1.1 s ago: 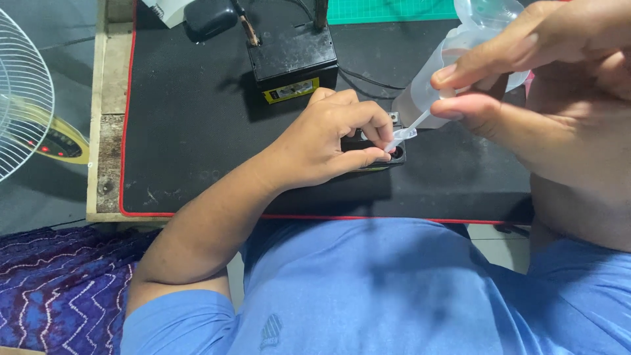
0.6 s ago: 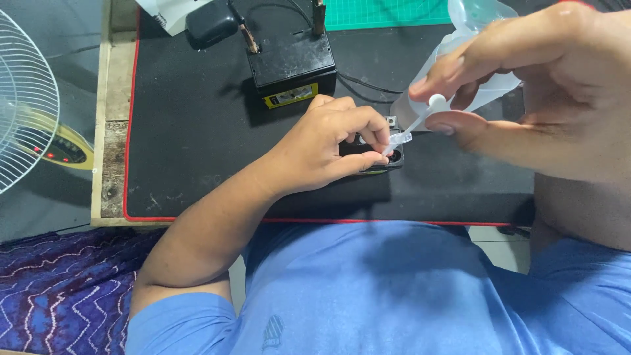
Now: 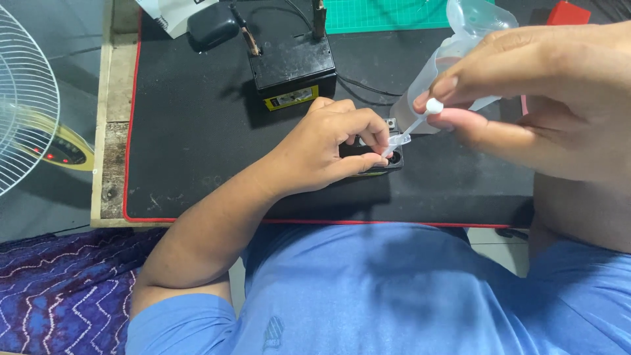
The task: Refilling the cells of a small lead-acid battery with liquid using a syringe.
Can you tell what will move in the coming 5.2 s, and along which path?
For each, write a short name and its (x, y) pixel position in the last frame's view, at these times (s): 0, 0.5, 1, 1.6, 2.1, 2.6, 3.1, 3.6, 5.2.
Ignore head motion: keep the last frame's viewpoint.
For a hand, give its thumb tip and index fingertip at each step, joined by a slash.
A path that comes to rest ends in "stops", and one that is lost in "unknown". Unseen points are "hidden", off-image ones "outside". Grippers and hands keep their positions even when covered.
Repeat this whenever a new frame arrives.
left hand: (385, 163)/(381, 150) (387, 162)/(381, 150) (386, 162)/(381, 148) (385, 163)/(379, 152) (385, 165)/(381, 152) (385, 173)/(384, 145) (384, 169)/(384, 144) (385, 166)/(382, 146) (375, 128)/(366, 87)
right hand: (433, 119)/(430, 98) (429, 136)/(423, 101) (428, 135)/(432, 87) (409, 154)/(412, 118) (413, 134)/(389, 108) (409, 130)/(386, 89) (409, 132)/(381, 83) (409, 136)/(385, 84) unknown

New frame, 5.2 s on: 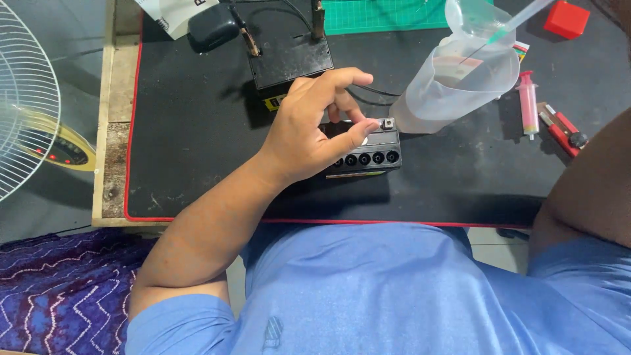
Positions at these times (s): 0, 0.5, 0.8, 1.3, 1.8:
clear syringe with white plunger and green needle hub: hidden (467, 46) (466, 50) (468, 51) (524, 18)
left hand: (374, 128)/(365, 87) (377, 129)/(372, 94) (377, 129)/(374, 96) (374, 126)/(374, 100) (370, 127)/(372, 104)

